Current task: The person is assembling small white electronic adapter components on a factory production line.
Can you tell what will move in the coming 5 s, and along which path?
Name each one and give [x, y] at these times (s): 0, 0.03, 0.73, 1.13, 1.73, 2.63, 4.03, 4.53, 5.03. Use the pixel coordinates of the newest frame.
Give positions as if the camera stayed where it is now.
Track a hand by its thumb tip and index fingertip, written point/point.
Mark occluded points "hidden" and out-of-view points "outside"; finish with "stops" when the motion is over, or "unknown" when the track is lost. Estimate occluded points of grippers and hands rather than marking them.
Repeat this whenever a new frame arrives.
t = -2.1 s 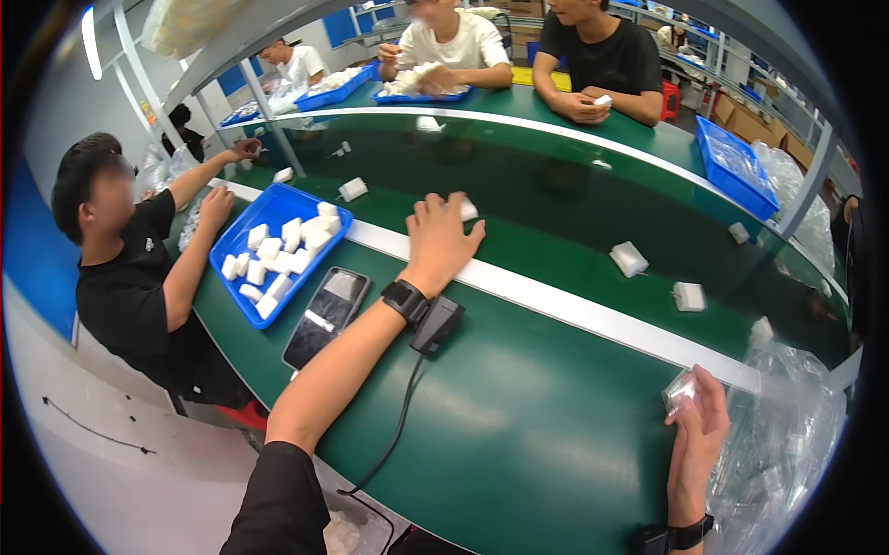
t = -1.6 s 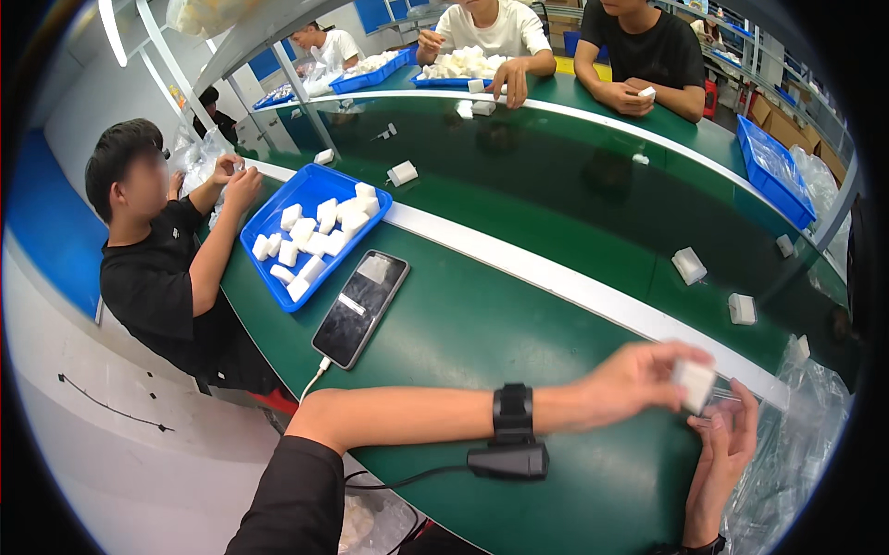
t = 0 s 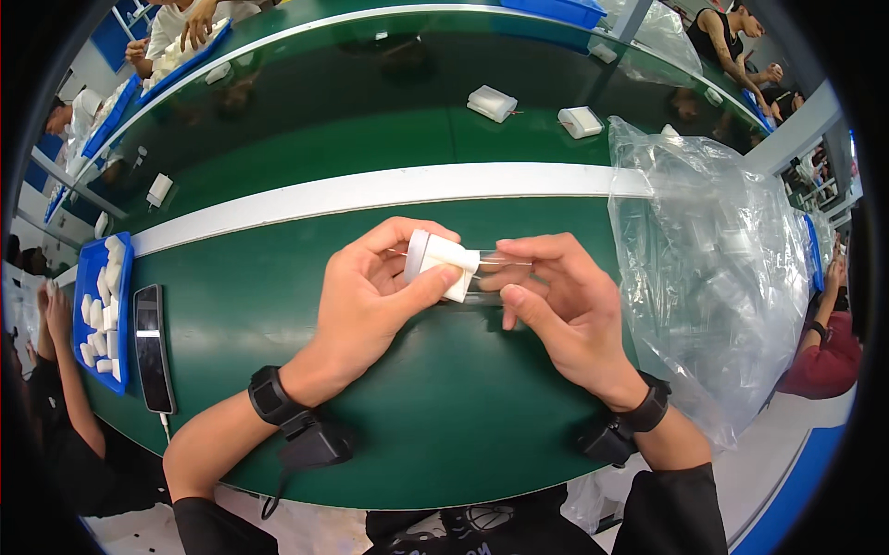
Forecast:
white power adapter: [440, 265] [440, 265] [438, 266] [472, 279] [449, 278] [423, 303] [376, 319] [383, 326] [387, 306]
clear plastic sleeve: [497, 276] [497, 276] [491, 281] [488, 281] [460, 280] [430, 303] [383, 319] [387, 326] [393, 307]
left hand: [453, 272]/[450, 238] [451, 274]/[448, 238] [435, 270]/[437, 229] [440, 298]/[441, 276] [421, 317]/[421, 232] [380, 313]/[384, 294] [341, 317]/[354, 298] [350, 324]/[359, 308] [343, 317]/[345, 298]
right hand: [511, 292]/[504, 245] [509, 293]/[502, 245] [492, 308]/[496, 249] [487, 306]/[493, 249] [454, 323]/[467, 234] [432, 317]/[433, 283] [393, 329]/[388, 290] [394, 330]/[385, 294] [399, 323]/[393, 287]

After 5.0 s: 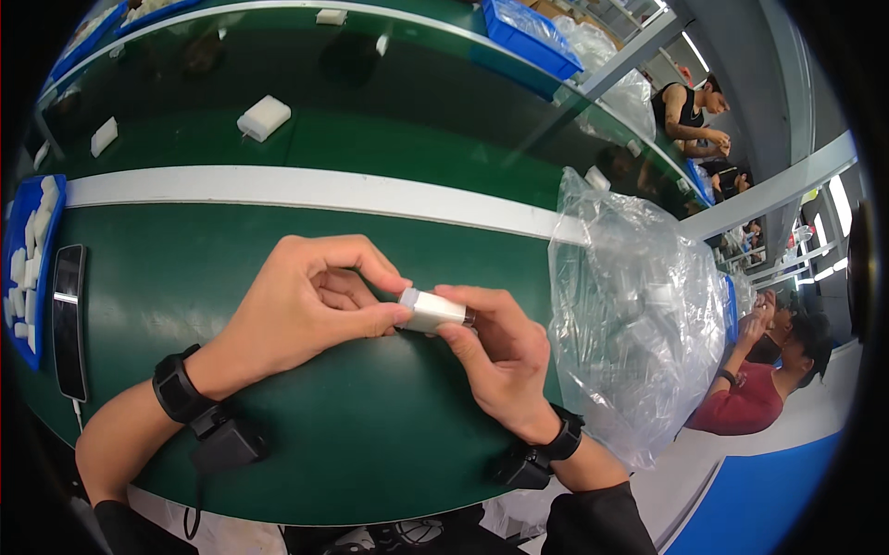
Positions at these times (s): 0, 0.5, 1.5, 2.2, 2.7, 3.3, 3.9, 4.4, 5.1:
white power adapter: [431, 311] [438, 326] [391, 354] [371, 332] [357, 344] [493, 197] [568, 200] stops
clear plastic sleeve: [438, 312] [407, 317] [472, 342] [483, 312] [455, 358] [477, 172] [577, 158] stops
white power adapter: [104, 136] [104, 136] [104, 136] [104, 136] [104, 136] [104, 136] [163, 115] [176, 126] [178, 128]
left hand: [392, 316]/[394, 298] [389, 328]/[397, 304] [379, 397]/[396, 309] [384, 389]/[407, 272] [366, 402]/[353, 333] [348, 349]/[361, 263] [174, 121]/[172, 119] [173, 148]/[172, 110] [174, 152]/[174, 118]
right hand: [442, 328]/[443, 293] [442, 339]/[442, 301] [403, 396]/[408, 303] [400, 381]/[429, 288] [382, 392]/[394, 291] [454, 277]/[531, 198] [552, 274]/[582, 244] [658, 328]/[705, 313] [558, 253]/[603, 200]

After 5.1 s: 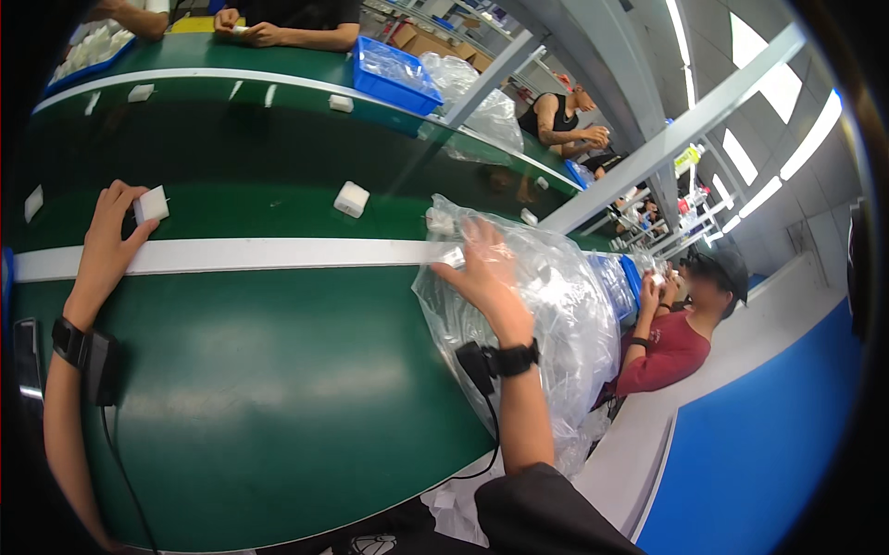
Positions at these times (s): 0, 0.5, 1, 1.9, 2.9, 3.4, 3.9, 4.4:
white power adapter: [150, 205] [151, 210] [136, 191] [295, 274] [263, 297] [251, 282] [222, 277] [205, 274]
clear plastic sleeve: hidden hidden [389, 267] [335, 293] [298, 316] [290, 303] [261, 308] [241, 300]
left hand: [139, 226]/[137, 194] [141, 227]/[136, 198] [141, 210]/[137, 170] [292, 282]/[299, 256] [270, 307]/[257, 287] [253, 306]/[257, 257] [226, 305]/[229, 266] [210, 298]/[202, 251]
right hand: [442, 265]/[469, 219] [441, 298]/[457, 272] [392, 291]/[402, 268] [334, 296]/[332, 259] [296, 326]/[287, 289] [284, 313]/[282, 274] [256, 326]/[254, 280] [243, 331]/[243, 269]

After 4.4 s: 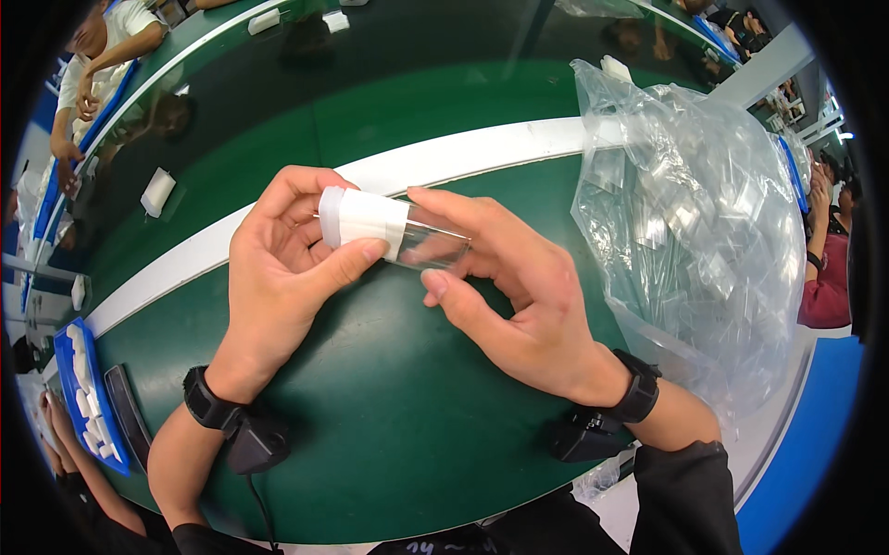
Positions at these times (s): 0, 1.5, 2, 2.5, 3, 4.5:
white power adapter: [363, 223] [355, 309] [383, 329] [385, 315] [392, 296] [300, 367]
clear plastic sleeve: [425, 239] [367, 309] [397, 330] [399, 315] [402, 297] [309, 370]
left hand: [376, 245]/[346, 184] [327, 329]/[324, 283] [338, 341]/[351, 304] [339, 333]/[342, 297] [349, 317]/[352, 285] [261, 362]/[261, 353]
right hand: [435, 279]/[420, 194] [370, 344]/[357, 273] [399, 347]/[391, 297] [395, 338]/[388, 283] [395, 321]/[393, 273] [314, 391]/[297, 339]

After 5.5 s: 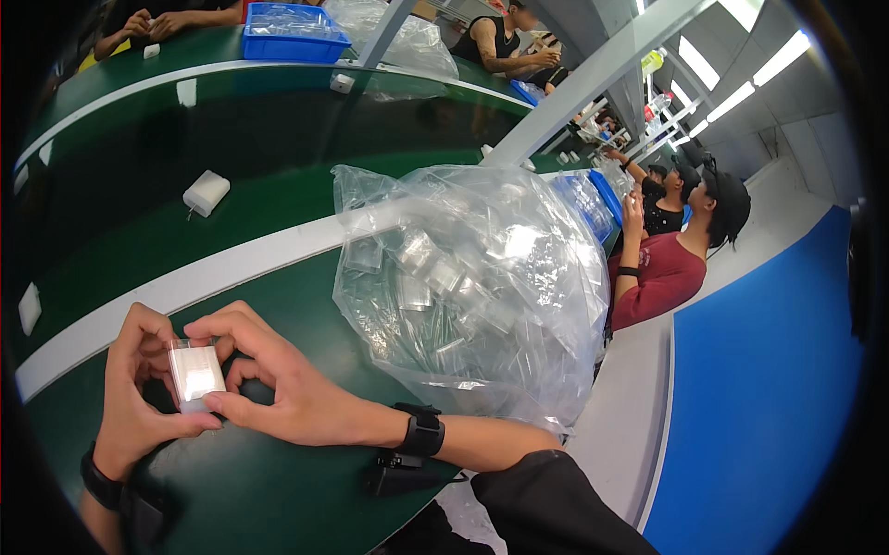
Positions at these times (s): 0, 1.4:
white power adapter: [197, 377] [201, 351]
clear plastic sleeve: [196, 372] [200, 345]
left hand: [220, 418]/[165, 333] [226, 403]/[193, 307]
right hand: [215, 403]/[194, 328] [233, 384]/[210, 286]

